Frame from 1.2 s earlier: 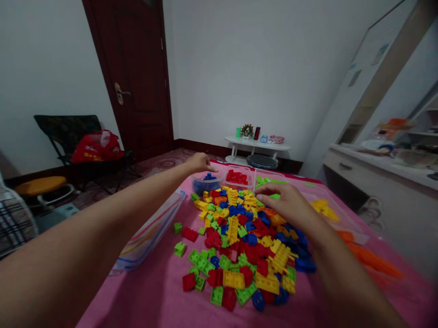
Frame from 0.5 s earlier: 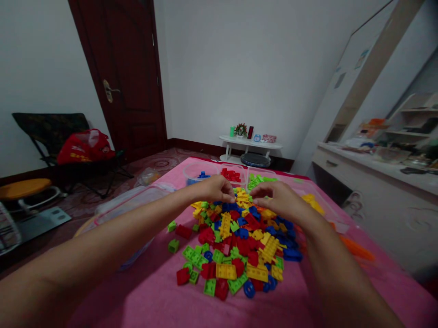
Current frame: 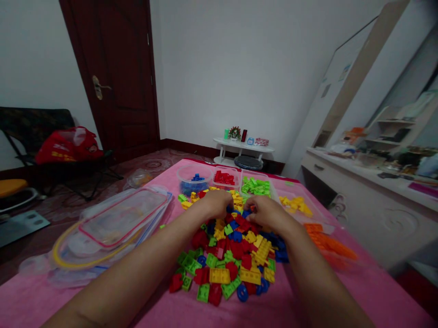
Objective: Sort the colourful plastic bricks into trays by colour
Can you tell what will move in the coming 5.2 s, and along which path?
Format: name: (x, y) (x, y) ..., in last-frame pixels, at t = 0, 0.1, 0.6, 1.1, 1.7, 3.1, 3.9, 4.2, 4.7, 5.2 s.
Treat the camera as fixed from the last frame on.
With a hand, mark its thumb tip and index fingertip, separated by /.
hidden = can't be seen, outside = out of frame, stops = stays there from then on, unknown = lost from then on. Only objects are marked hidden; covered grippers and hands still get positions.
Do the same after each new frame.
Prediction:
handful of yellow bricks: hidden hidden hidden hidden hidden (223, 220) (247, 191) (263, 185) (306, 191) (309, 192)
left hand: (224, 213)/(232, 209) (224, 213)/(232, 209) (222, 211)/(227, 211) (230, 197)/(230, 195) unknown
right hand: (251, 219)/(247, 211) (248, 214)/(251, 210) (243, 219)/(239, 209) (243, 211)/(242, 208) (232, 197)/(234, 182) (225, 228)/(220, 217) (245, 196)/(244, 193) (260, 192)/(261, 192) (299, 196)/(306, 197) (302, 196)/(310, 195)

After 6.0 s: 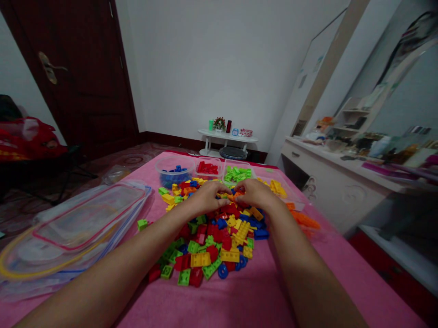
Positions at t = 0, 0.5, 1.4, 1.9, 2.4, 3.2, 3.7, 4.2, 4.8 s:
handful of orange bricks: hidden hidden (234, 184) (222, 183) (273, 183) hidden hidden hidden hidden
orange brick: hidden hidden hidden hidden hidden hidden (270, 201) (279, 218) hidden
left hand: (229, 200)/(232, 194) (228, 201)/(232, 196) (187, 194)/(190, 187) (218, 187)/(212, 193) (222, 179)/(216, 187) (215, 184)/(214, 188) (215, 184)/(214, 186) (215, 185)/(213, 188) (205, 194)/(206, 192)

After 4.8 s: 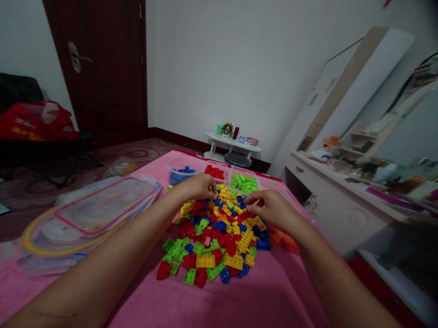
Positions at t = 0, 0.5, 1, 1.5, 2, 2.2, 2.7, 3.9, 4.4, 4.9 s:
handful of red bricks: hidden hidden hidden hidden hidden hidden (216, 192) (222, 199) (215, 163) (218, 173)
left hand: (214, 199)/(214, 197) (202, 208)/(208, 205) (211, 187)/(217, 187) (200, 214)/(206, 208) (212, 204)/(217, 199) (203, 217)/(213, 212) (215, 204)/(221, 200) (230, 185)/(232, 193) (221, 154)/(220, 155) (214, 193)/(214, 190)
right hand: (250, 207)/(244, 205) (233, 213)/(227, 210) (225, 226)/(214, 222) (236, 209)/(231, 206) (245, 204)/(241, 198) (251, 216)/(247, 211) (226, 238)/(228, 233) (233, 187)/(232, 185) (263, 175)/(262, 173) (233, 219)/(229, 208)

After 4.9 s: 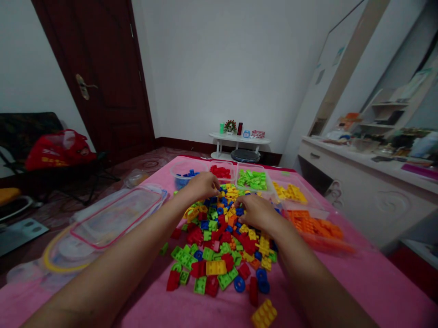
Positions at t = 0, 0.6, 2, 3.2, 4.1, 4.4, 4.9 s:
handful of blue bricks: hidden (215, 188) (209, 185) (215, 193) (221, 201) (207, 180) (191, 180)
left hand: (218, 194)/(219, 191) (214, 188)/(218, 185) (210, 191)/(214, 185) (220, 202)/(220, 198) (235, 188)/(237, 193) (219, 168)/(221, 169) (202, 162)/(202, 160)
right hand: (242, 219)/(237, 207) (252, 196)/(250, 190) (246, 204)/(241, 197) (230, 214)/(229, 209) (234, 196)/(228, 192) (245, 182)/(241, 175) (237, 195)/(232, 190)

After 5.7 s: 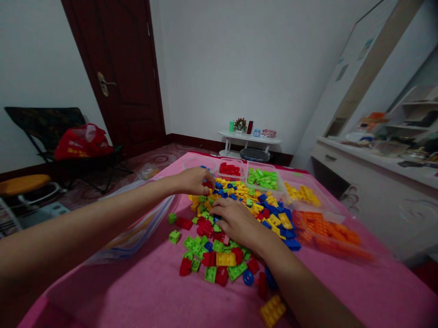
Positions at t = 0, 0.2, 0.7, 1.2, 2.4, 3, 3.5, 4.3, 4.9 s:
pile of mixed bricks: (231, 234) (231, 234) (231, 234) (231, 234) (231, 234) (231, 234) (231, 234) (222, 219) (244, 211)
handful of red bricks: (209, 185) (192, 207) (202, 198) (240, 182) (260, 182) (242, 168) (224, 170) hidden hidden
left hand: (204, 191)/(213, 190) (185, 211)/(195, 216) (197, 205)/(202, 206) (249, 184)/(246, 179) (212, 189)/(213, 184) (209, 190)/(214, 186) (224, 190)/(227, 187) (215, 161)/(217, 162) (222, 168)/(224, 170)
right hand: (218, 222)/(208, 215) (223, 221)/(221, 211) (234, 208)/(229, 205) (240, 195)/(239, 172) (262, 192)/(259, 176) (239, 175)/(238, 163) (257, 294)/(231, 251) (204, 219)/(201, 201) (201, 212)/(200, 202)

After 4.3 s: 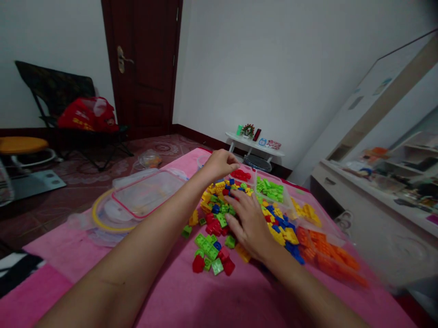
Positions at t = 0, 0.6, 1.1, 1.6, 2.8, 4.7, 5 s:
pile of mixed bricks: (240, 223) (257, 218) (252, 214) (248, 214) (247, 219) stops
left hand: (239, 166)/(239, 166) (243, 173)/(243, 175) (305, 263)/(310, 243) (276, 231)/(273, 224) (236, 183)/(238, 183) (273, 235)/(260, 229) (270, 232)/(260, 228)
right hand: (225, 220)/(221, 202) (217, 212)/(215, 202) (296, 190)/(291, 186) (288, 203)/(284, 199) (260, 209)/(249, 198) unknown

